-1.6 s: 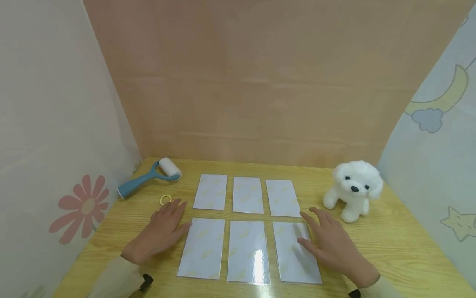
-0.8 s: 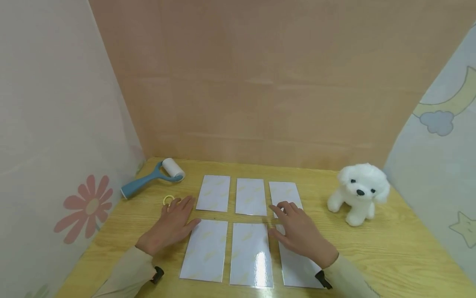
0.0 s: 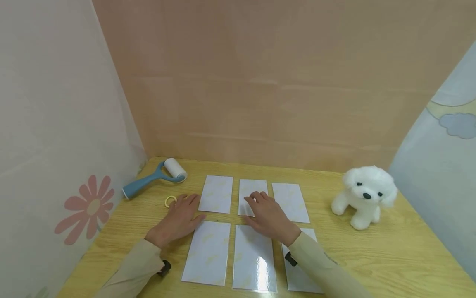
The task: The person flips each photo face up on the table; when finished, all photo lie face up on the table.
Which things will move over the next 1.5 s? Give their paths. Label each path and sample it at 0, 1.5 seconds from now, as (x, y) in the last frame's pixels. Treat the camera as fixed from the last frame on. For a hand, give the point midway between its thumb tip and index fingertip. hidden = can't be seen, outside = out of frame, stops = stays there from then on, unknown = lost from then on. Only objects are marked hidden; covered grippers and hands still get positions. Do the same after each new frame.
right hand: (248, 211) (232, 206)

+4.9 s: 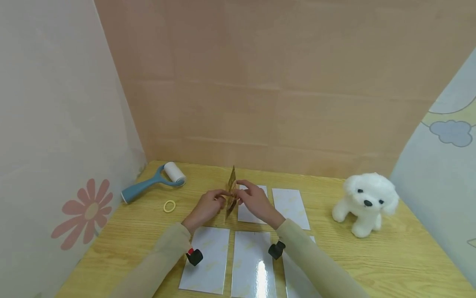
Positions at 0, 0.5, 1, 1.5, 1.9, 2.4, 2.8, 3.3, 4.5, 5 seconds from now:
photo of a plate of food: (231, 193) (230, 189) (226, 186) (223, 186) (222, 187) (221, 191) (220, 195) (219, 198) stops
left hand: (229, 200) (226, 196) (214, 191) (211, 194) (211, 196) (209, 200) (209, 204) (210, 212) (208, 215) (207, 217)
right hand: (239, 187) (243, 187) (243, 186) (242, 191) (240, 196) (237, 203) (236, 205) (234, 208) (232, 218) (232, 218)

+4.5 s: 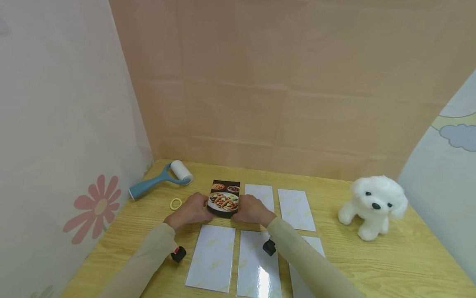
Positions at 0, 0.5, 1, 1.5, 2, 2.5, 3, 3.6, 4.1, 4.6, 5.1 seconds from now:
photo of a pink flower: (260, 201) (260, 201) (260, 201) (260, 201) (260, 201) (260, 201) (260, 201) (260, 201) (260, 204) (262, 200) (269, 198)
left hand: (214, 214) (213, 216) (215, 203) (232, 206) (246, 212) (248, 215) (248, 220) (248, 221) (250, 216) (254, 201) (263, 189)
right hand: (238, 218) (238, 217) (241, 197) (258, 204) (274, 211) (283, 213) (281, 217) (278, 218) (278, 219) (276, 215) (273, 201)

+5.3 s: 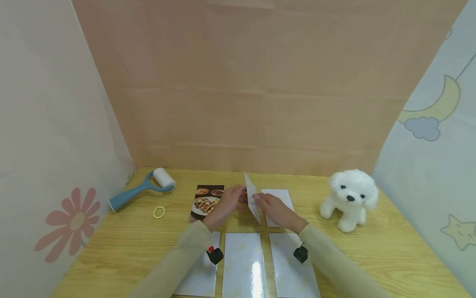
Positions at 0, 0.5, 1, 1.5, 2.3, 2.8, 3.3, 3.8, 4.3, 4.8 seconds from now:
photo of a pink flower: (252, 198) (257, 197) (255, 194) (249, 190) (245, 194) (245, 201) (244, 204) stops
left hand: (249, 190) (258, 196) (254, 198) (240, 196) (238, 206) (240, 214) (239, 219) (240, 219) (238, 223) (242, 212)
right hand: (258, 198) (262, 194) (269, 192) (265, 190) (261, 205) (260, 215) (259, 219) (259, 222) (259, 222) (263, 210)

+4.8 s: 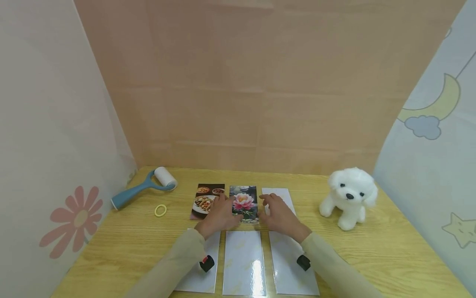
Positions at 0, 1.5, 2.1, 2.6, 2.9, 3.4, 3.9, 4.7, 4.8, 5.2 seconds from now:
photo of a bonsai tree: (279, 206) (279, 206) (279, 206) (279, 206) (279, 206) (279, 206) (280, 205) (284, 199) (285, 198) (288, 196)
left hand: (242, 210) (266, 217) (271, 221) (273, 225) (274, 227) (274, 226) (273, 217) (280, 195) (282, 194) (288, 196)
right hand: (263, 209) (296, 219) (299, 220) (300, 218) (300, 217) (299, 217) (299, 217) (294, 210) (295, 208) (296, 201)

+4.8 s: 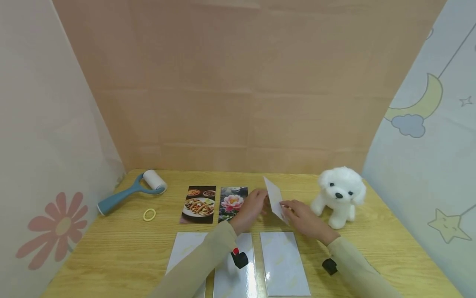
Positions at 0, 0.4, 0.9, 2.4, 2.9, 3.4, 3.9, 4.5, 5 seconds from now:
left hand: (272, 195) (279, 197) (279, 197) (265, 204) (266, 210) (265, 222) (265, 225) stops
right hand: (285, 208) (286, 201) (290, 195) (288, 205) (288, 212) (286, 214) (287, 221) (286, 219) (286, 217)

